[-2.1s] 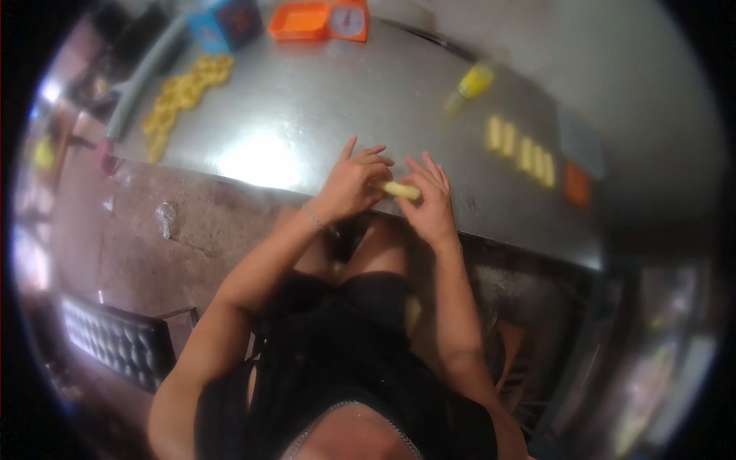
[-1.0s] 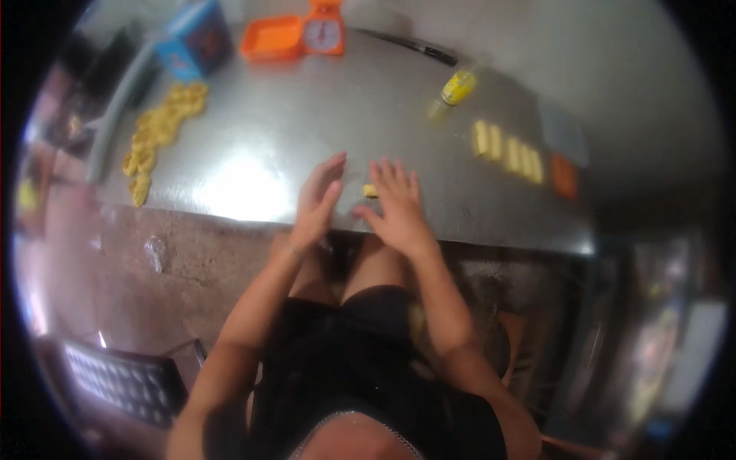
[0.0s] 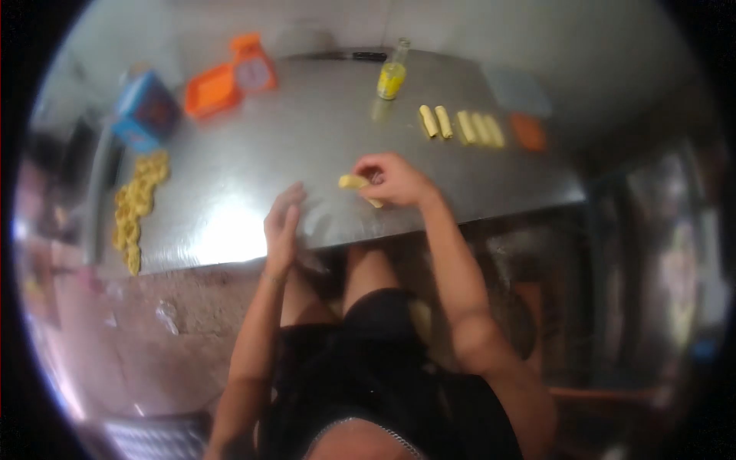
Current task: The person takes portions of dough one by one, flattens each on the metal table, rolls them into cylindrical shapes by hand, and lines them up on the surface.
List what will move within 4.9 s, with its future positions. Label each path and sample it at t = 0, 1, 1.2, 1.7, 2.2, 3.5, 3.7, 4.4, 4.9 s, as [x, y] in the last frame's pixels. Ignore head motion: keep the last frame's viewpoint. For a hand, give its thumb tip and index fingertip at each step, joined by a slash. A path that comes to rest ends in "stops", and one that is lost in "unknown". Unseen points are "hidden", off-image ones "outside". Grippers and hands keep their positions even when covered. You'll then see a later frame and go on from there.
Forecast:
pale yellow dough roll: [362, 190] [506, 135] stops
yellow dough portion with filling: [133, 263] [133, 263] [133, 263] [133, 263] [133, 267] [331, 189] [329, 189] stops
left hand: [295, 204]/[303, 195] [297, 205]/[303, 195] [295, 207]/[303, 197] [152, 238]/[147, 234] [125, 256]/[128, 255] [325, 187]/[312, 167] [320, 205]/[317, 176] [337, 233]/[326, 195] [336, 256]/[322, 209]
right hand: [366, 194]/[358, 178] [509, 127]/[512, 122] [515, 128]/[516, 121] [508, 201]/[509, 197] [483, 218]/[482, 214] [364, 209]/[365, 196] [335, 207]/[338, 183] [327, 226]/[333, 194] [326, 250]/[330, 211]

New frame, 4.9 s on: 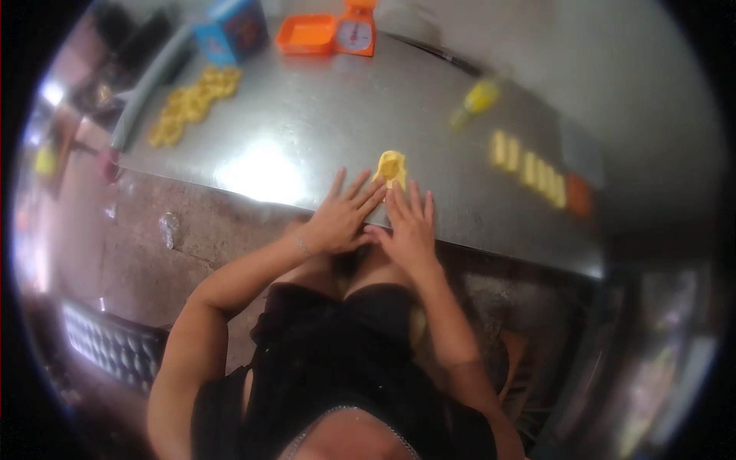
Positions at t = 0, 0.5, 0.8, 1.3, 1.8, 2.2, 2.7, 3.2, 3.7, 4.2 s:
left hand: [378, 237]/[383, 188] [390, 225]/[393, 165] unknown
right hand: [371, 227]/[390, 193] [373, 202]/[398, 166] [376, 181]/[400, 151] [375, 202]/[390, 167] [376, 223]/[394, 188] [381, 210]/[401, 175] [382, 172]/[401, 141] [387, 210]/[409, 175] [387, 182]/[407, 151] [374, 228]/[397, 186]

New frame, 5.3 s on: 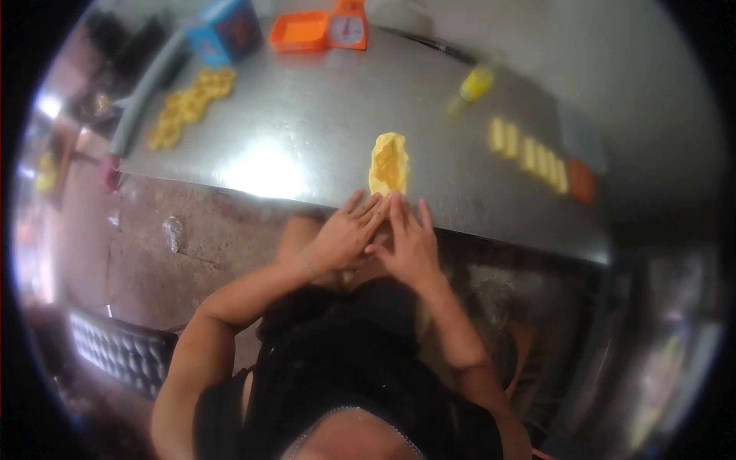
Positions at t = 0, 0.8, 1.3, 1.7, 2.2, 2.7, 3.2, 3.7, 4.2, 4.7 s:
left hand: [377, 248]/[392, 196] [389, 148]/[383, 142] [392, 152]/[389, 139] [383, 155]/[381, 147] [374, 149]/[364, 145] [386, 154]/[380, 136] [390, 161]/[390, 144] [391, 173]/[390, 153] [392, 180]/[392, 156] [387, 182]/[385, 160]
right hand: [367, 245]/[401, 188] [390, 148]/[393, 142] [393, 153]/[397, 137] [401, 156]/[403, 146] [405, 154]/[410, 152] [392, 154]/[398, 143] [390, 159]/[394, 147] [394, 171]/[397, 154] [392, 180]/[394, 157] [400, 185]/[402, 166]

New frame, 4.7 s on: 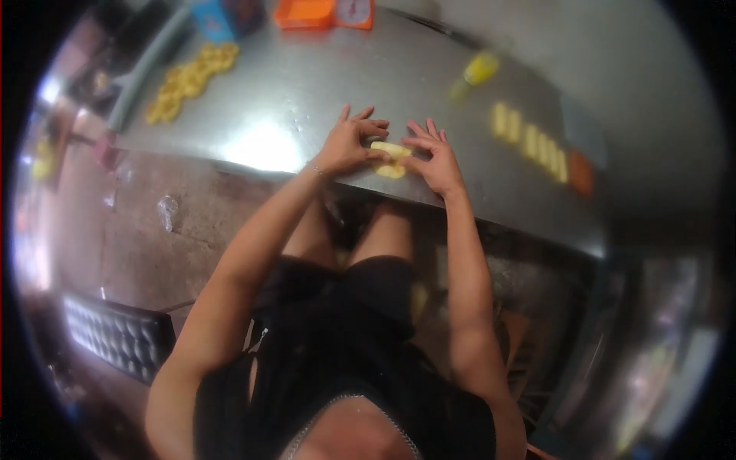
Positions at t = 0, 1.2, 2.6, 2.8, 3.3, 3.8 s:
yellow dough portion with filling: [391, 158] [390, 158] [389, 171] [389, 175] [392, 171] [388, 112]
left hand: [386, 159]/[385, 138] [387, 163]/[385, 148] [385, 179]/[387, 154] [384, 187]/[384, 160] [357, 154]/[357, 112] [325, 130]/[340, 101]
right hand: [399, 162]/[402, 144] [386, 165]/[393, 148] [389, 178]/[393, 158] [389, 186]/[394, 169] [384, 185]/[407, 149] [363, 78]/[402, 53]

